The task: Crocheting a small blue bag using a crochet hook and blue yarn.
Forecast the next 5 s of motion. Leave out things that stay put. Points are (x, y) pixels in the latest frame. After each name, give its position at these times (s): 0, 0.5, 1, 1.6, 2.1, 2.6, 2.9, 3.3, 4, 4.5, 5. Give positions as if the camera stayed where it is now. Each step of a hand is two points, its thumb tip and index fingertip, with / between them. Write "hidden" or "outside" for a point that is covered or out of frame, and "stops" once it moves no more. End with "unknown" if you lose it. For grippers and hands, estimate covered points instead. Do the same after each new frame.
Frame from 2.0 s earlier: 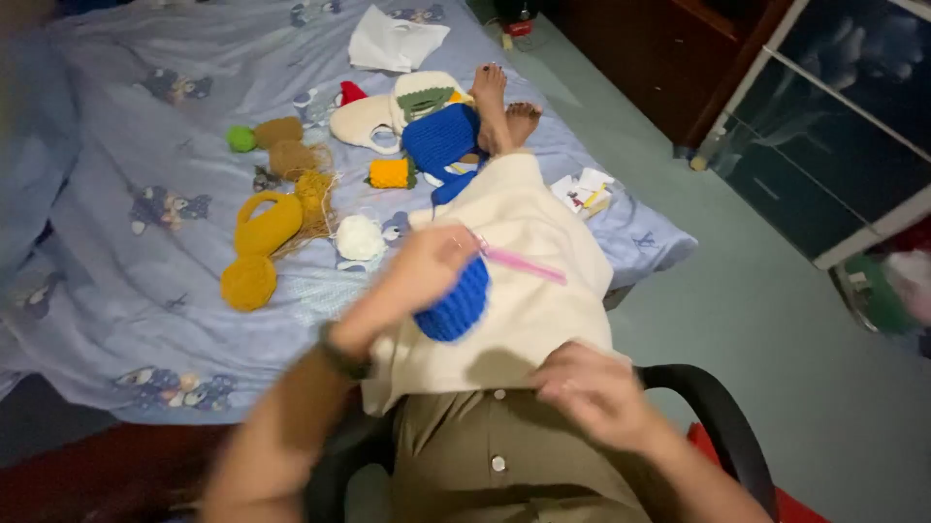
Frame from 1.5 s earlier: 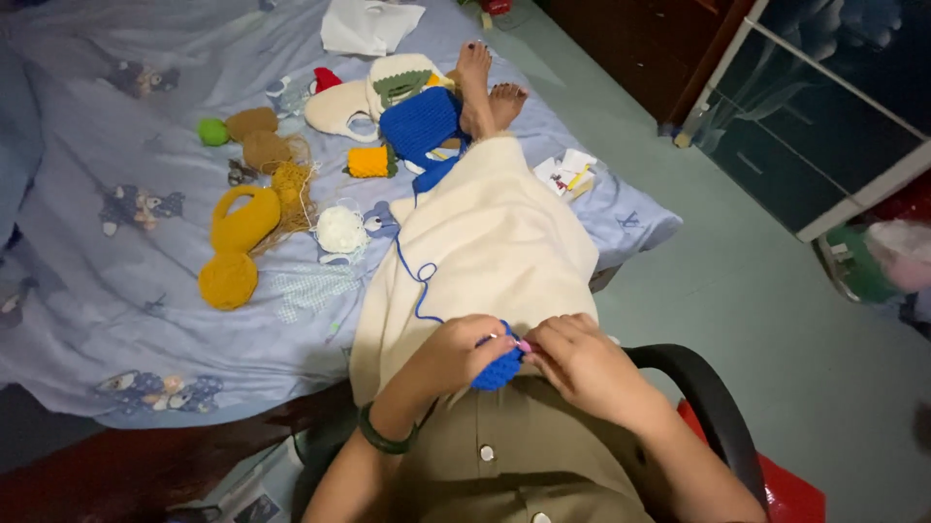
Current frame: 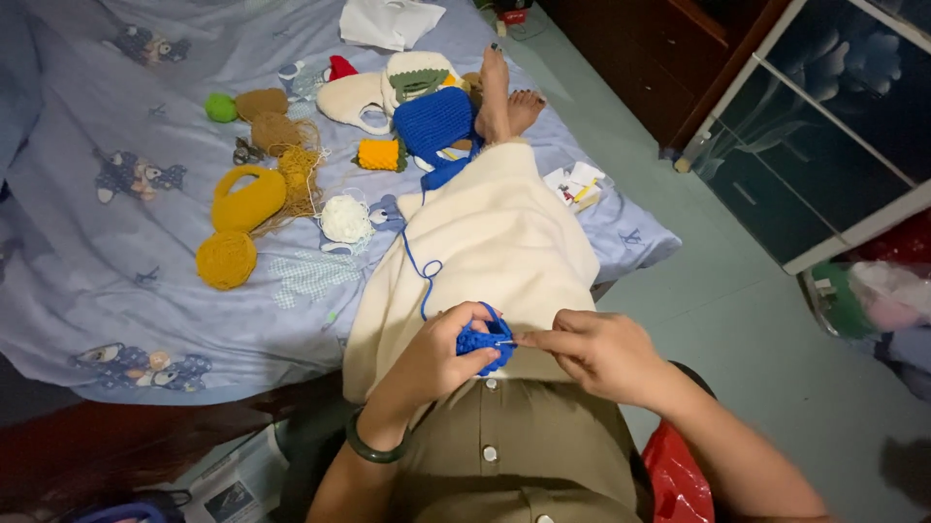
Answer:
small blue crochet bag in progress: (486, 346) (490, 353) (444, 292) (477, 315) (503, 339) (500, 333) (509, 321) (513, 320) (499, 347) (489, 377) (515, 374)
pink-handled crochet hook: (532, 343) (536, 341) (517, 325) (518, 310) (539, 323) (528, 336) (537, 324) (539, 323) (548, 330) (566, 354) (549, 347)
left hand: (495, 357)/(496, 325) (493, 361)/(497, 325) (484, 322)/(480, 299) (484, 310)/(470, 287) (500, 339)/(507, 322) (497, 353)/(496, 340) (513, 322)/(506, 286) (513, 325)/(501, 288) (518, 348)/(516, 306) (506, 392)/(513, 366) (527, 389)/(526, 362)
right hand: (554, 343)/(525, 339) (553, 346)/(524, 340) (525, 333)/(504, 319) (524, 316)/(504, 310) (547, 328)/(524, 315) (540, 340)/(507, 322) (539, 331)/(514, 307) (539, 323)/(519, 294) (550, 336)/(558, 341) (572, 358)/(575, 362) (551, 356)/(527, 335)

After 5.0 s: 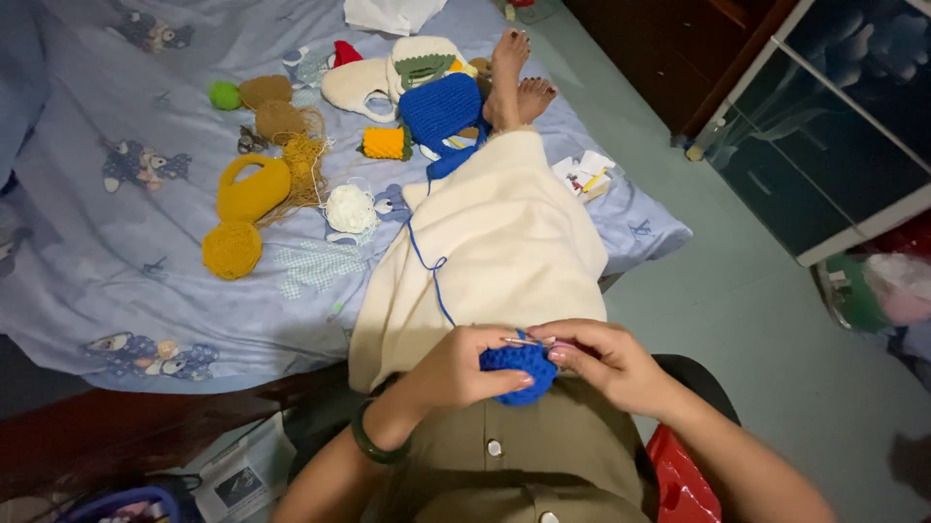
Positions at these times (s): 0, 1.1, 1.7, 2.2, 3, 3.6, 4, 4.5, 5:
small blue crochet bag in progress: (518, 372) (505, 301) (504, 339) (509, 338) (498, 338) (497, 365) (492, 388) (513, 383) (502, 365)
pink-handled crochet hook: (553, 346) (545, 303) (551, 328) (544, 328) (528, 338) (559, 343) (568, 365) (546, 361) (550, 357)
left hand: (530, 388)/(529, 360) (523, 305)/(509, 288) (507, 338)/(514, 321) (505, 347)/(511, 337) (525, 333)/(502, 285) (511, 367)/(523, 330) (500, 401)/(510, 379) (531, 390)/(510, 392) (510, 371)/(517, 344)
right hand: (554, 355)/(531, 334) (548, 317)/(534, 309) (563, 325)/(542, 322) (549, 331)/(520, 315) (523, 343)/(504, 314) (558, 347)/(561, 351) (572, 371)/(575, 375) (550, 364)/(518, 353) (575, 361)/(537, 351)

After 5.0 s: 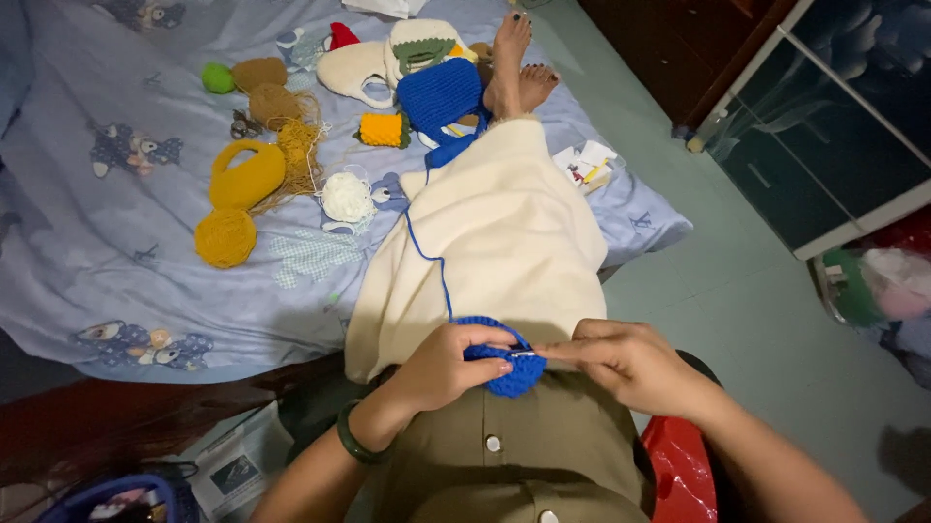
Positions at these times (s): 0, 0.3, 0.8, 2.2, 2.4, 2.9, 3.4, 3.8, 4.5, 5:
small blue crochet bag in progress: (503, 360) (476, 326) (501, 300) (505, 323) (510, 309) (506, 357) (498, 381) (496, 396) (528, 375) (498, 363)
pink-handled crochet hook: (553, 353) (563, 339) (542, 296) (550, 325) (551, 320) (558, 334) (568, 355) (575, 365) (552, 347) (559, 363)
left hand: (512, 366)/(519, 339) (514, 350)/(516, 324) (511, 297)/(501, 288) (519, 343)/(524, 310) (514, 325)/(516, 289) (524, 351)/(504, 356) (520, 375)/(480, 370) (511, 395)/(478, 388) (539, 376)/(515, 370) (511, 387)/(510, 382)
right hand: (578, 356)/(540, 347) (577, 353)/(550, 343) (541, 304)/(528, 304) (555, 334)/(526, 317) (551, 327)/(529, 307) (556, 340)/(550, 335) (570, 362)/(575, 367) (580, 369)/(573, 375) (559, 354)/(531, 339) (582, 365)/(542, 362)

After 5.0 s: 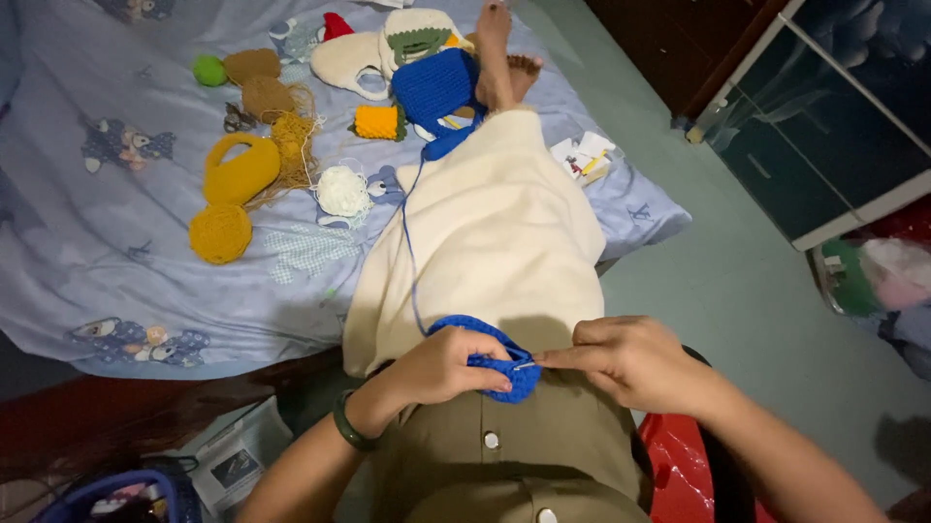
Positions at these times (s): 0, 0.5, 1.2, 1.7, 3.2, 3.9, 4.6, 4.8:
small blue crochet bag in progress: (495, 359) (469, 300) (518, 350) (506, 335) (493, 368) (506, 354) (508, 353) (504, 360)
pink-handled crochet hook: (556, 359) (558, 313) (563, 337) (540, 342) (562, 342) (545, 347) (556, 345) (559, 346)
left hand: (508, 383)/(507, 378) (519, 322)/(508, 310) (518, 353)/(528, 344) (509, 351)/(516, 343) (500, 370)/(517, 338) (511, 361)/(502, 361) stops
right hand: (579, 360)/(539, 357) (554, 323)/(537, 311) (585, 336)/(552, 334) (565, 346)/(522, 330) (561, 347)/(557, 347) (545, 346)/(514, 333) (575, 348)/(538, 343) (577, 353)/(545, 347)

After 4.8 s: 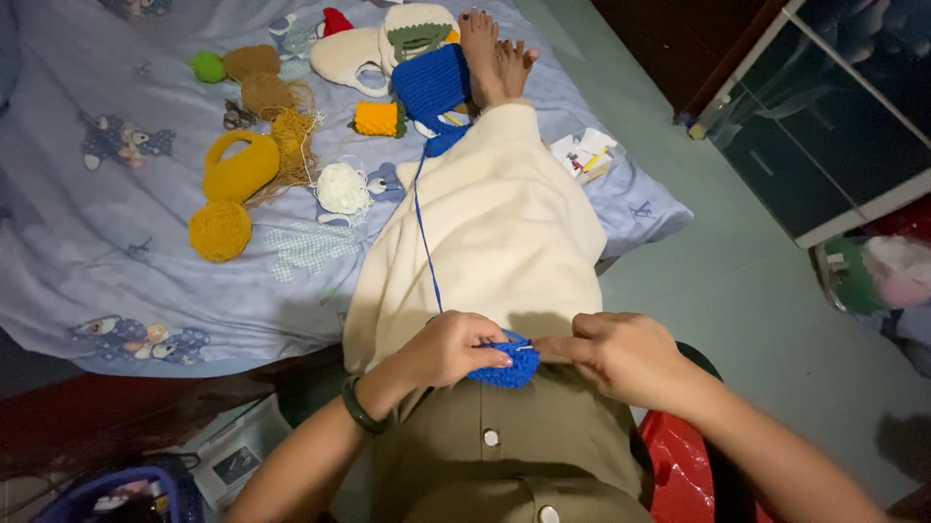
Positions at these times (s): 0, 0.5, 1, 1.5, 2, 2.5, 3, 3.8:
small blue crochet bag in progress: (503, 360) (516, 323) (489, 299) (507, 333) (520, 338) (516, 348) (510, 335) (494, 367)
pink-handled crochet hook: (559, 346) (562, 309) (558, 309) (562, 315) (558, 317) (549, 336) (546, 323) (564, 339)
left hand: (505, 363)/(504, 358) (524, 323)/(515, 310) (528, 320)/(509, 297) (518, 333)/(509, 314) (515, 333)/(522, 321) (510, 346)/(511, 331) (533, 329)/(508, 279) (506, 358)/(482, 358)
right hand: (576, 353)/(545, 347) (564, 320)/(545, 313) (561, 320)/(537, 306) (564, 318)/(539, 310) (559, 322)/(534, 310) (571, 341)/(529, 326) (547, 330)/(526, 315) (564, 350)/(568, 353)

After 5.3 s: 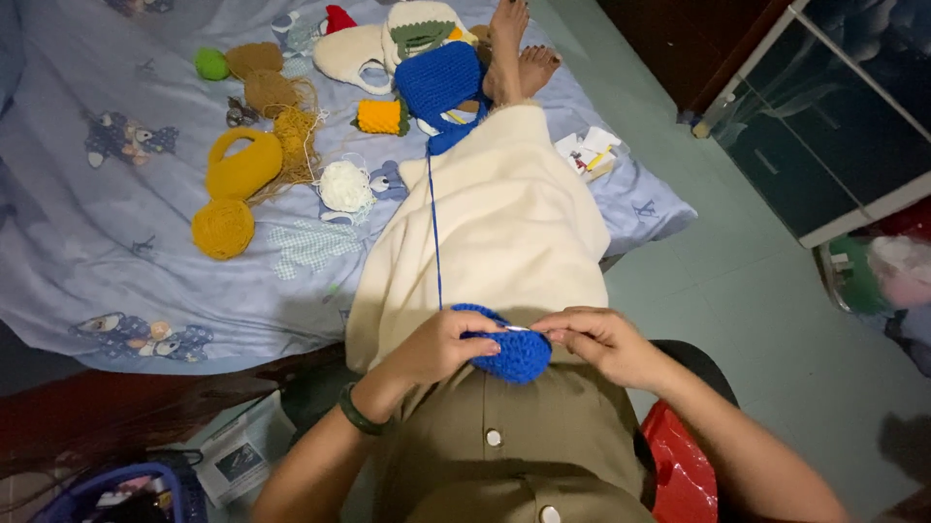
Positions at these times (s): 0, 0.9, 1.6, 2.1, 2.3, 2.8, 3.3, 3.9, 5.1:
small blue crochet bag in progress: (508, 349) (513, 319) (520, 331) (514, 349) (511, 349) (503, 324) (501, 356) (507, 365) (497, 337)
pink-handled crochet hook: (548, 333) (554, 310) (555, 312) (543, 337) (539, 340) (540, 325) (560, 329) (558, 350) (495, 301)
left hand: (502, 338)/(505, 341) (517, 327)/(511, 314) (512, 328)/(519, 317) (503, 350)/(497, 352) (502, 344)/(500, 337) (541, 335)/(509, 276) (511, 348)/(489, 348) (516, 377)/(496, 367) (478, 328)/(465, 352)
right hand: (555, 335)/(529, 325) (555, 315)/(533, 309) (556, 319)/(534, 300) (560, 340)/(519, 322) (562, 345)/(518, 330) (540, 333)/(518, 299) (559, 336)/(563, 340) (558, 348)/(553, 361) (517, 321)/(510, 329)

